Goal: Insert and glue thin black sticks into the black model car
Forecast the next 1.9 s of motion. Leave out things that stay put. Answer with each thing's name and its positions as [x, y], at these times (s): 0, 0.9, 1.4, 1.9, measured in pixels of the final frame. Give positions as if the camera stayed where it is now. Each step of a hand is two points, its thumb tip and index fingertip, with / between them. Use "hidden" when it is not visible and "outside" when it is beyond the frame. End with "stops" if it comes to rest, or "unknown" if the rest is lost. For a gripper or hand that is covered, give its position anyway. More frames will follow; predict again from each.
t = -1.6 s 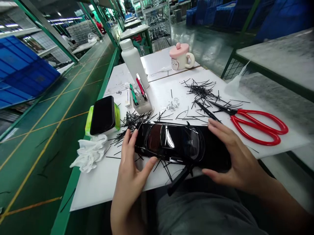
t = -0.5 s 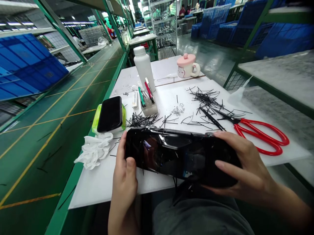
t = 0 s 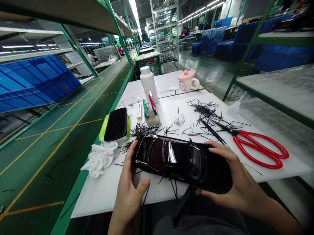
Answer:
black model car: [181, 162] [169, 161] stops
left hand: [147, 174]/[133, 143] [126, 159]/[124, 146] stops
right hand: [201, 185]/[209, 152] [182, 139]/[182, 146] [185, 139]/[184, 146] [187, 136]/[186, 144]

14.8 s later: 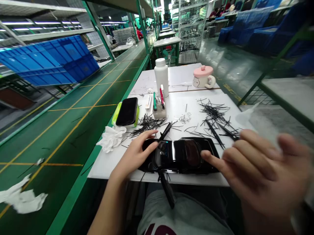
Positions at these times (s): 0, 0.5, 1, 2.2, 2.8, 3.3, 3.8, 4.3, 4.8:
black model car: [178, 155] [173, 154] [173, 154] [173, 154] [176, 156] [168, 151] [172, 154] [173, 155] [183, 150]
black tweezers: [215, 134] [215, 134] [215, 134] [215, 134] [243, 131] [273, 192] [267, 208] [261, 198] [252, 205]
left hand: [158, 141]/[158, 131] [146, 158]/[145, 138] [161, 162]/[164, 159] [138, 152]/[136, 146] [154, 172]/[154, 139] [170, 170]/[151, 131] [172, 170]/[153, 131] [165, 173]/[153, 142] [170, 165]/[174, 146]

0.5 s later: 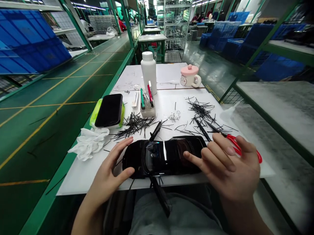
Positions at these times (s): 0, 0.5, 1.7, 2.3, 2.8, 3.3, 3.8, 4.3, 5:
black model car: [166, 157] [166, 157] [166, 157] [168, 158] [163, 156] [166, 158] [166, 158] [176, 152] [172, 150]
black tweezers: [202, 129] [202, 129] [202, 129] [229, 128] [263, 186] [258, 201] [252, 193] [247, 202] [216, 130]
left hand: [135, 164]/[132, 141] [153, 168]/[157, 165] [125, 159]/[122, 152] [144, 179]/[143, 142] [163, 176]/[140, 134] [166, 176]/[143, 134] [157, 179]/[143, 145] [163, 170]/[167, 148] [173, 162]/[183, 167]
right hand: [240, 135]/[235, 160] [211, 200]/[188, 203] [208, 134]/[209, 131] [220, 134]/[221, 123] [219, 176]/[218, 170] [212, 174]/[209, 172] [213, 185]/[208, 182] [218, 201]/[211, 194] [218, 128]/[223, 136]

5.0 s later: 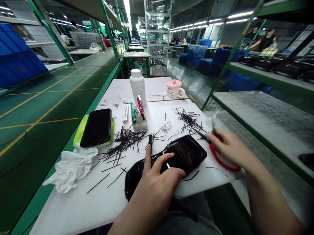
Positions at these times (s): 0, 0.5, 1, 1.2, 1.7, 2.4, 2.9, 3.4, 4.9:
black tweezers: [205, 137] [194, 134] stops
short thin black stick: hidden hidden hidden hidden [198, 160] [205, 174] [203, 173] [201, 172] [209, 186]
left hand: [172, 176]/[183, 179] [166, 177]/[173, 177] [171, 181]/[177, 173] [171, 179]/[177, 172] [195, 175]/[195, 163] [200, 177]/[202, 170] [200, 176]/[201, 172] [199, 176]/[198, 176] [179, 169]/[184, 172]
right hand: [207, 135]/[212, 142] [178, 124]/[175, 126] [170, 122]/[169, 124] [169, 120]/[170, 122] [197, 159]/[200, 162] [205, 175]/[207, 176] [203, 175]/[206, 177] [202, 175]/[204, 175] [204, 190]/[205, 184]

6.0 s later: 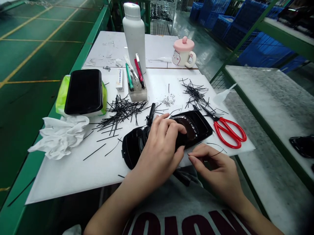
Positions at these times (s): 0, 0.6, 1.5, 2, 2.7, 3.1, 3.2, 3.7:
short thin black stick: [188, 155] [185, 154] [171, 154] [170, 156] [194, 157] [195, 153] [196, 153] hidden
left hand: [178, 142]/[185, 137] [177, 142]/[183, 136] [151, 135]/[150, 131] [152, 138]/[151, 135] [186, 153]/[192, 162] [188, 151]/[183, 161] [188, 150]/[183, 160] [184, 145]/[179, 155]
right hand: [190, 157]/[191, 160] [186, 157]/[186, 159] [176, 158]/[171, 158] [175, 161]/[169, 160] [195, 155]/[195, 157] [196, 152]/[195, 155] [197, 151]/[195, 155] [220, 133]/[217, 131]

